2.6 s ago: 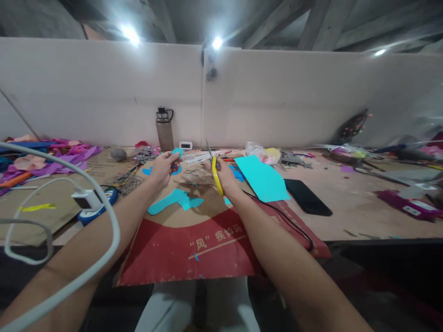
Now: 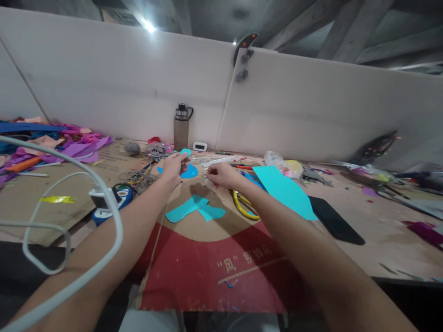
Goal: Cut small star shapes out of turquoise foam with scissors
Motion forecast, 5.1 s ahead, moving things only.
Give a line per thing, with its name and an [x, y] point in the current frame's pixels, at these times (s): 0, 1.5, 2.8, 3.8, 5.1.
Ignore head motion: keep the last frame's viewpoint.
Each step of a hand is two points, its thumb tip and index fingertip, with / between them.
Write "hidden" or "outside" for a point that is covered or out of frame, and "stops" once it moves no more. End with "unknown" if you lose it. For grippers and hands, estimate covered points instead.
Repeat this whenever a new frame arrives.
scissors with yellow and red handles: [241, 202] [237, 193] [252, 172] [251, 174] [238, 182]
small turquoise foam piece: [186, 153] [195, 154] [228, 176] [226, 169] [215, 158]
left hand: [189, 153]/[185, 156] [199, 153]/[193, 157] [232, 178]/[228, 174] [231, 171]/[221, 173] [216, 161]/[210, 162]
right hand: [211, 179]/[207, 183] [241, 200]/[244, 195] [232, 170]/[236, 162] [232, 171]/[236, 166] [227, 179]/[223, 185]

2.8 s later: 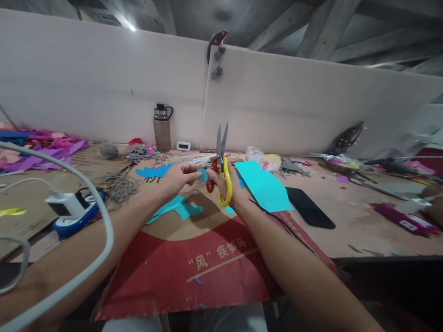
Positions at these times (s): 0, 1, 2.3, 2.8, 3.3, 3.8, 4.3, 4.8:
scissors with yellow and red handles: [221, 168] [221, 170] [206, 178] stops
small turquoise foam piece: [202, 174] [199, 167] [187, 156] stops
left hand: [205, 175]/[203, 172] [204, 169]/[195, 172] [188, 159]/[182, 161] [189, 159]/[180, 162] [190, 159]/[180, 163] [190, 159]/[180, 164] [190, 159]/[179, 164] [189, 154]/[183, 158]
right hand: [204, 168]/[211, 160] [205, 168]/[210, 164] [196, 177]/[197, 183] unknown

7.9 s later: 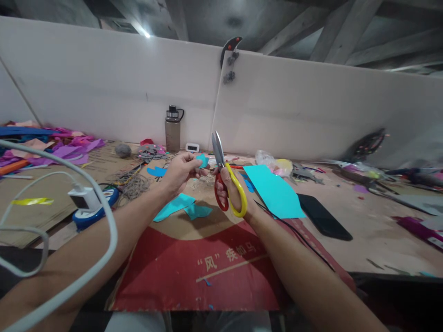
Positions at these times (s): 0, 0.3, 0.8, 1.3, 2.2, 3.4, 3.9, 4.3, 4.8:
scissors with yellow and red handles: [224, 174] [223, 176] [218, 179] [217, 180] [217, 180] [219, 179] stops
right hand: [217, 164]/[216, 175] [215, 168]/[214, 178] [211, 175]/[213, 185] [209, 175]/[212, 186] [208, 175]/[213, 186] [212, 172]/[210, 182] stops

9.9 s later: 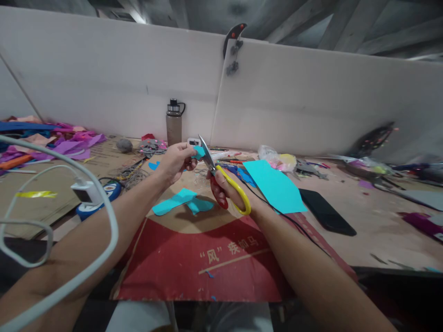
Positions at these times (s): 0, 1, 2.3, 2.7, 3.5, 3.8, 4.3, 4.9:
left hand: [200, 154]/[192, 155] [200, 154]/[192, 156] [206, 153]/[198, 156] [206, 154]/[200, 157] [203, 152]/[195, 151] [204, 151]/[198, 152] [203, 151]/[195, 147] [204, 150]/[197, 145]

